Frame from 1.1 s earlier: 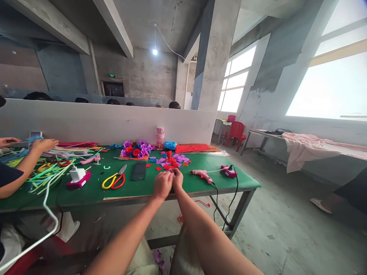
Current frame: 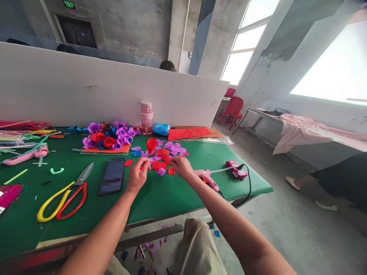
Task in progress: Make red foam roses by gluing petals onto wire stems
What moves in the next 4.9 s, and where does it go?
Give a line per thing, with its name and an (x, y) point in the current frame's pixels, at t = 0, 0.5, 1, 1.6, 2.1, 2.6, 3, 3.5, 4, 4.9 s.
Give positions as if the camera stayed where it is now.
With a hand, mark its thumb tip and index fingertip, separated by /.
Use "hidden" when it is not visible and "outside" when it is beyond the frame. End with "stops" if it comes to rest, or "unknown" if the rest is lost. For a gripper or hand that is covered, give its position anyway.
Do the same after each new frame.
red foam rose on wire stem: (151, 145) (149, 144) (159, 155) (155, 154) (156, 154) (156, 156) (157, 156) (158, 156) (150, 150) (156, 152)
red foam petal: hidden (161, 157) (160, 168) (164, 173) (180, 200) (192, 204) (190, 203) (189, 203) outside hidden
left hand: (149, 163)/(151, 164) (146, 159)/(148, 162) (159, 170)/(156, 172) (153, 165)/(155, 167) (153, 164)/(154, 166) (153, 167)/(154, 168) (154, 167)/(155, 169) (154, 168)/(155, 169) (150, 163)/(153, 167) (158, 168)/(158, 165)
right hand: (171, 164)/(169, 165) (164, 158)/(165, 158) (162, 171)/(165, 170) (173, 177)/(170, 177) (187, 199)/(187, 200) (189, 209)/(187, 206) (190, 210)/(186, 210) (190, 209)/(188, 210) (172, 264)/(170, 262) (167, 170)/(166, 169)

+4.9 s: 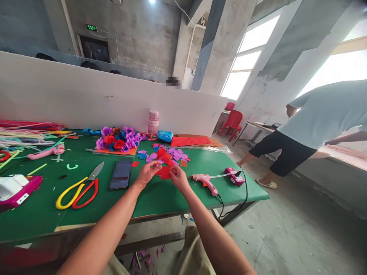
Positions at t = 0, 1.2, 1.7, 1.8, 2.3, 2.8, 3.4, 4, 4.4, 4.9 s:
pink hot glue gun: (205, 181) (205, 181) (205, 181) (205, 181) (205, 181) (205, 180) (199, 182) (184, 186) (181, 187) (180, 186)
red foam rose on wire stem: (162, 154) (166, 160) stops
red foam petal: (165, 173) (166, 192) stops
left hand: (163, 169)/(163, 166) (163, 177)/(161, 180) (164, 178)/(161, 181) (164, 178)/(161, 181) (164, 178)/(162, 181) (166, 183)/(166, 179) (163, 184)/(163, 186) stops
right hand: (170, 171)/(170, 171) outside outside outside (179, 241)/(181, 248) (207, 186)/(211, 185) (202, 185)/(195, 190) (184, 193)/(186, 199) stops

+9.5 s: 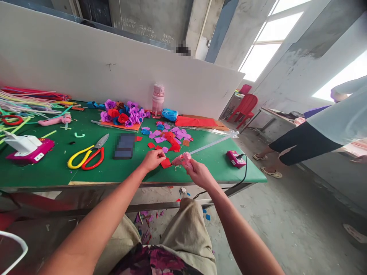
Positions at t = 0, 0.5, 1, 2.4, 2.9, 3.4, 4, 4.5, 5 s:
pink hot glue gun: (183, 159) (184, 159) (180, 160) (203, 158) stops
red foam rose on wire stem: (169, 136) (168, 136) (168, 136) (172, 118) (165, 116) (170, 120) (168, 120) (170, 120) (172, 123)
red foam petal: (166, 163) (166, 163) (166, 163) (168, 134) (172, 125) stops
left hand: (165, 158)/(164, 160) (164, 158)/(164, 160) (164, 158)/(164, 160) (167, 128)/(167, 130) (161, 126)/(162, 129) (167, 130)/(167, 132) (170, 131)/(168, 132) stops
right hand: (185, 165)/(189, 171) (186, 165)/(188, 170) (182, 165)/(186, 170) (171, 133)/(170, 137) (176, 125)/(172, 127) stops

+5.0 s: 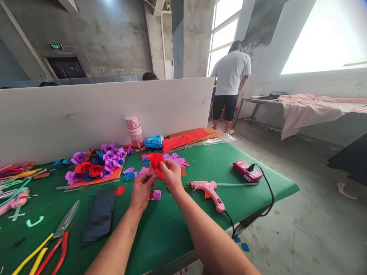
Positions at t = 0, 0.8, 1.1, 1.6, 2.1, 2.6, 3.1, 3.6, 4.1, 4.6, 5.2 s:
red foam rose on wire stem: (155, 160) (155, 161) (155, 160) (154, 161) (154, 162) (153, 162) (152, 163) (154, 159) (143, 173) (143, 171) (146, 167)
left hand: (157, 175)/(156, 175) (156, 175)/(156, 174) (156, 174)/(155, 174) (156, 175)/(155, 175) (155, 175)/(154, 176) (156, 175)/(155, 175) (156, 175)/(154, 176) (150, 174)/(151, 171) (139, 171)/(139, 176) (139, 172)/(139, 173) (146, 174)/(144, 171)
right hand: (161, 163)/(157, 166) (159, 163)/(155, 165) (157, 163)/(154, 166) (158, 164)/(154, 167) (158, 164)/(153, 168) (157, 165)/(152, 165) (151, 172)/(150, 168) (152, 168)/(151, 164) (145, 183)/(144, 180) (146, 180)/(145, 177) (149, 176)/(148, 172)

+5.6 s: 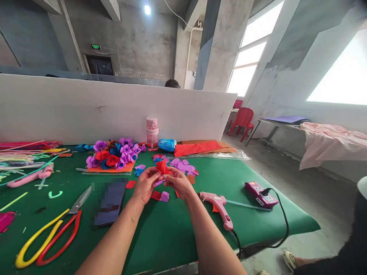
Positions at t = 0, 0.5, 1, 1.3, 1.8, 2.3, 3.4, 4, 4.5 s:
pink hot glue gun: (218, 203) (218, 203) (218, 203) (218, 203) (218, 203) hidden outside outside outside
red foam rose on wire stem: (161, 166) (161, 166) (159, 167) (153, 162) (158, 164) (157, 209) (137, 241) (140, 242) (140, 242)
left hand: (162, 173)/(159, 171) (163, 173)/(160, 169) (164, 173)/(163, 168) (158, 169)/(157, 166) (162, 172)/(160, 169) (161, 225)/(162, 217) (143, 260)/(143, 248) (144, 261)/(145, 249) (146, 261)/(146, 249)
right hand: (163, 177)/(162, 170) (162, 177)/(161, 169) (161, 176)/(162, 166) (163, 172)/(163, 168) (210, 180)/(206, 178) unknown

